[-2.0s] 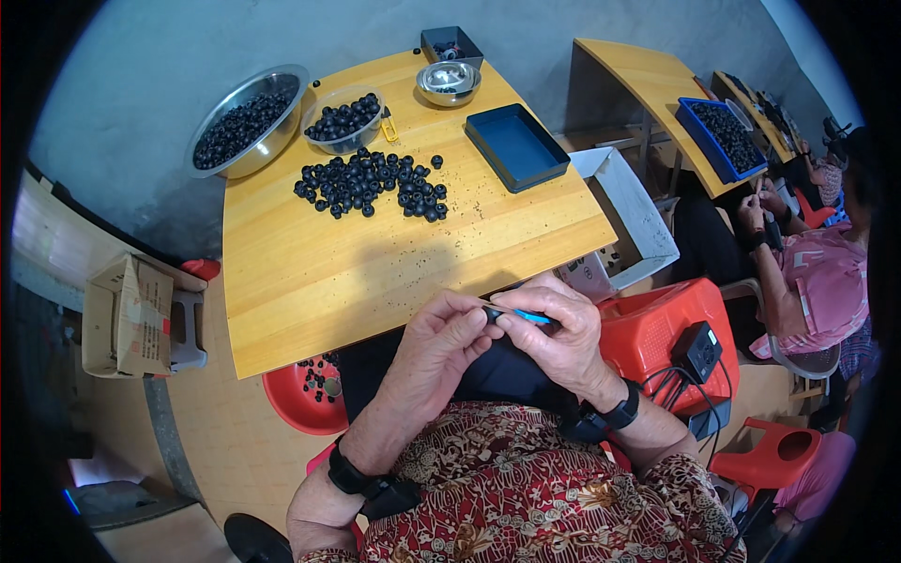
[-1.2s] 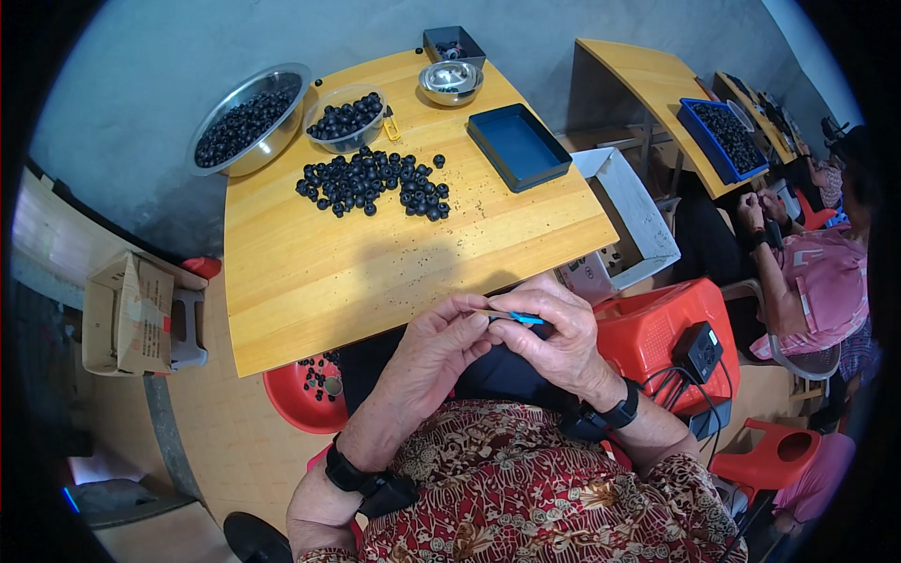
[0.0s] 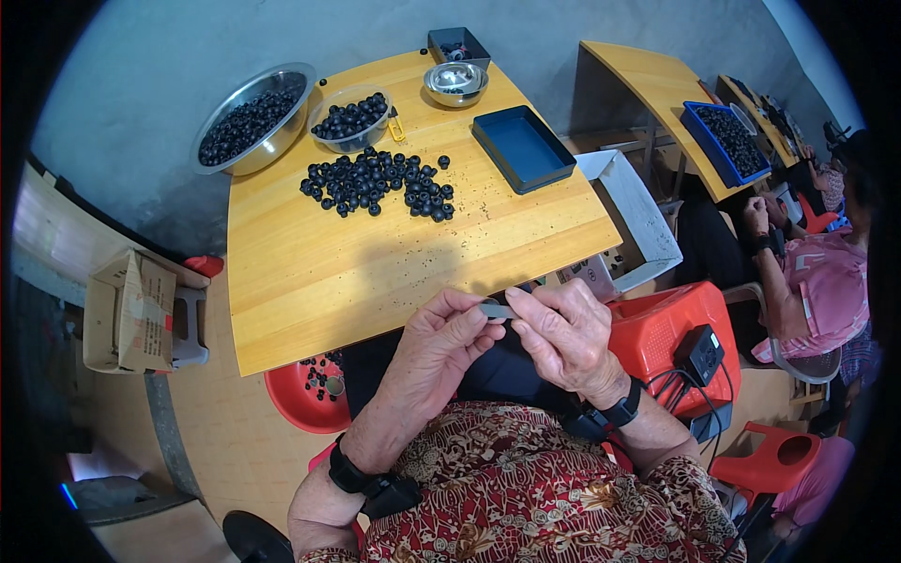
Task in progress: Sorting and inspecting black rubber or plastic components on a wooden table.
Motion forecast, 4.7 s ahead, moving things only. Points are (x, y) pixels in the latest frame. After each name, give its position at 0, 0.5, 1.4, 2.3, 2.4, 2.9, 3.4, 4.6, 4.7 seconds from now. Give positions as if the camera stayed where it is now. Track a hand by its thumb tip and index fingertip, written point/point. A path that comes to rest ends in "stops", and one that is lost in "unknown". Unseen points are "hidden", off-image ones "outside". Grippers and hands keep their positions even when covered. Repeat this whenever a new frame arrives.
small knife with blue and black handle: (510, 312) (519, 287) (515, 285) (514, 271) (520, 273) (524, 265) (516, 282) (507, 260) (507, 261)
round black rubber cap: (491, 307) (485, 307) (238, 373) hidden hidden hidden hidden hidden hidden
round black rubber cap: (374, 210) (374, 210) (374, 210) (374, 210) (374, 210) (374, 210) (386, 214) (453, 260) (461, 262)
left hand: (473, 314)/(478, 300) (470, 313)/(477, 299) (229, 375)/(233, 369) (222, 296)/(224, 286) (290, 260)/(292, 251) (375, 217)/(375, 196) (388, 226)/(382, 215) (436, 260)/(447, 255) (443, 263)/(454, 258)
right hand: (518, 323)/(516, 292) (522, 300)/(520, 277) (528, 290)/(521, 276) (528, 282)/(523, 268) (529, 279)/(523, 266) (532, 274)/(529, 265) (514, 285)/(510, 276) (510, 271)/(503, 249) (510, 274)/(504, 249)

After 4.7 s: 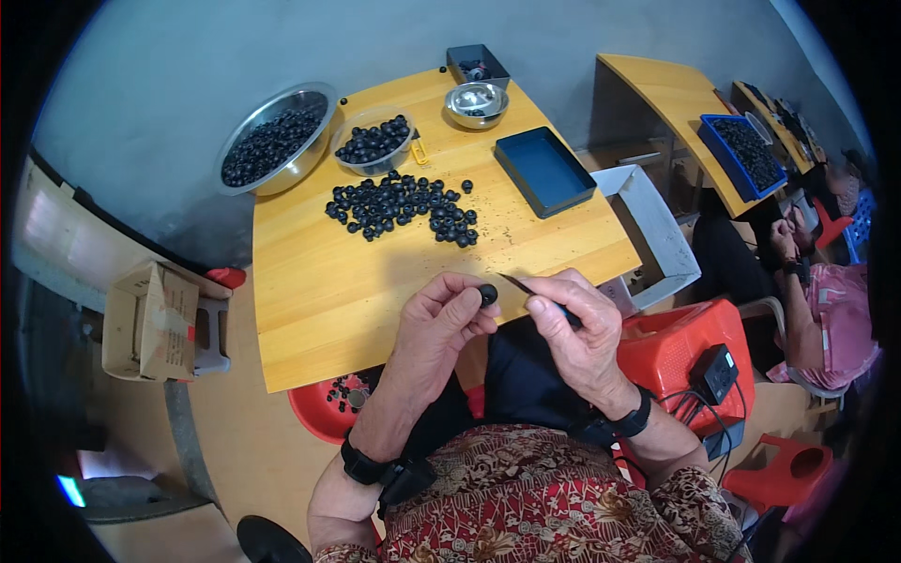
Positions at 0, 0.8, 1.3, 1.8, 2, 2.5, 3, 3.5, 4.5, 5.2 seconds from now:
small knife with blue and black handle: (531, 291) (541, 337) (546, 337) (558, 324) (557, 332) (560, 356) (555, 335) (548, 332) (594, 310) (557, 352)
round black rubber cap: (487, 294) (519, 320) (525, 318) (531, 316) (528, 318) (533, 326) stops
left hand: (470, 293)/(480, 287) (503, 319)/(513, 306) (512, 324)/(519, 307) (524, 329)/(526, 301) (522, 330)/(524, 306) (524, 332)/(529, 312) (524, 335)/(528, 319) stops
right hand: (533, 303)/(527, 280) (531, 340)/(532, 310) (538, 338)/(541, 315) (539, 330)/(547, 308) (540, 336)/(547, 314) (552, 359)/(554, 330) (560, 343)/(564, 316) (552, 342)/(558, 314) (574, 315)/(585, 286) (541, 348)/(548, 327)

